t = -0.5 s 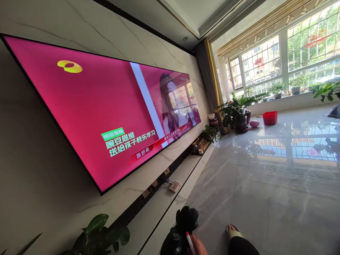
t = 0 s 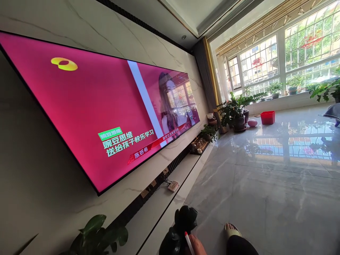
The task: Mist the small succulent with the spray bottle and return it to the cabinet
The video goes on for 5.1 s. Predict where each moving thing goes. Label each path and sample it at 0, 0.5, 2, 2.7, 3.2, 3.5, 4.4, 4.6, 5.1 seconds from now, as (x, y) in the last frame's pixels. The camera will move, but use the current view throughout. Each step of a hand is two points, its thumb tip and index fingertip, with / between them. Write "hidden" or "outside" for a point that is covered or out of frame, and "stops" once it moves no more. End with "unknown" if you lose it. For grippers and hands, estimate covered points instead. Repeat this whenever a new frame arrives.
white spray bottle with red nozzle: hidden outside outside (194, 222) (187, 224) (186, 226) (186, 230) (184, 229) (178, 226)

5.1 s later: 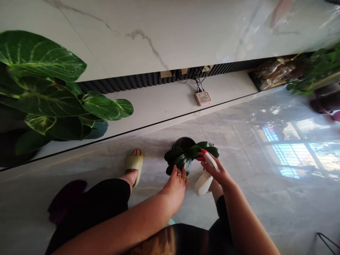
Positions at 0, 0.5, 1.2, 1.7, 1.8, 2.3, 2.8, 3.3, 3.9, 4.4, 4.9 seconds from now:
white spray bottle with red nozzle: (206, 175) (207, 176) (198, 171) (201, 168) (210, 166) (204, 176) (206, 174) (211, 175) (211, 174) (211, 175) (214, 177)
left hand: (181, 187)/(188, 179) (181, 187)/(186, 178) (171, 189)/(180, 177) (171, 187)/(182, 177) (175, 187)/(184, 178) (184, 187)/(188, 178) (182, 183)/(187, 173) (196, 197)/(203, 186) (176, 175)/(178, 173) (182, 182)/(183, 175) (202, 198)/(207, 178)
right hand: (202, 162)/(200, 150) (200, 168)/(197, 156) (192, 171)/(188, 165) (197, 167)/(194, 156) (205, 164)/(203, 152) (205, 165)/(200, 157) (206, 163)/(203, 151) (206, 166)/(206, 160) (205, 166)/(206, 160) (204, 168)/(204, 160) (211, 166)/(210, 161)

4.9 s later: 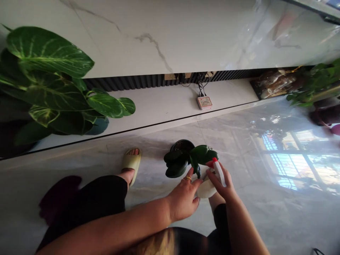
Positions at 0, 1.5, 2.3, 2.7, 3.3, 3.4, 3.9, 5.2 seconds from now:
white spray bottle with red nozzle: (210, 181) (200, 175) (203, 172) (201, 173) (227, 180) (228, 183) (226, 185) (239, 184)
right hand: (208, 170)/(207, 166) (194, 164)/(197, 157) (194, 164)/(197, 157) (192, 163)/(197, 158) (228, 164)/(227, 157) (228, 165)/(227, 157) (223, 165)/(222, 157) (238, 170)/(236, 156)

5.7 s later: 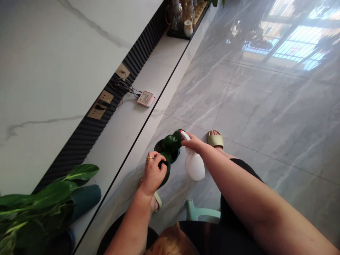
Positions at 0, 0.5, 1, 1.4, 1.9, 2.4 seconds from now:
white spray bottle with red nozzle: (193, 161) (188, 164) (187, 164) (187, 165) (191, 141) (195, 142)
left hand: (161, 163)/(165, 161) (156, 161)/(163, 158) (160, 156)/(167, 156) (158, 158)/(167, 157) (155, 160)/(163, 160) (162, 150)/(165, 138)
right hand: (182, 143)/(179, 138) (176, 148)/(171, 140) unknown

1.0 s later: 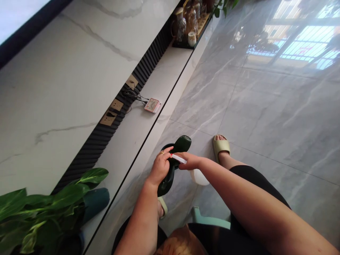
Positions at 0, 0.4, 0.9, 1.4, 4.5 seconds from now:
white spray bottle with red nozzle: (193, 170) (192, 170) (195, 146) (199, 147) (214, 229)
left hand: (166, 161)/(173, 161) (164, 163)/(172, 162) (161, 165)/(168, 165) (168, 155)/(171, 143) outside

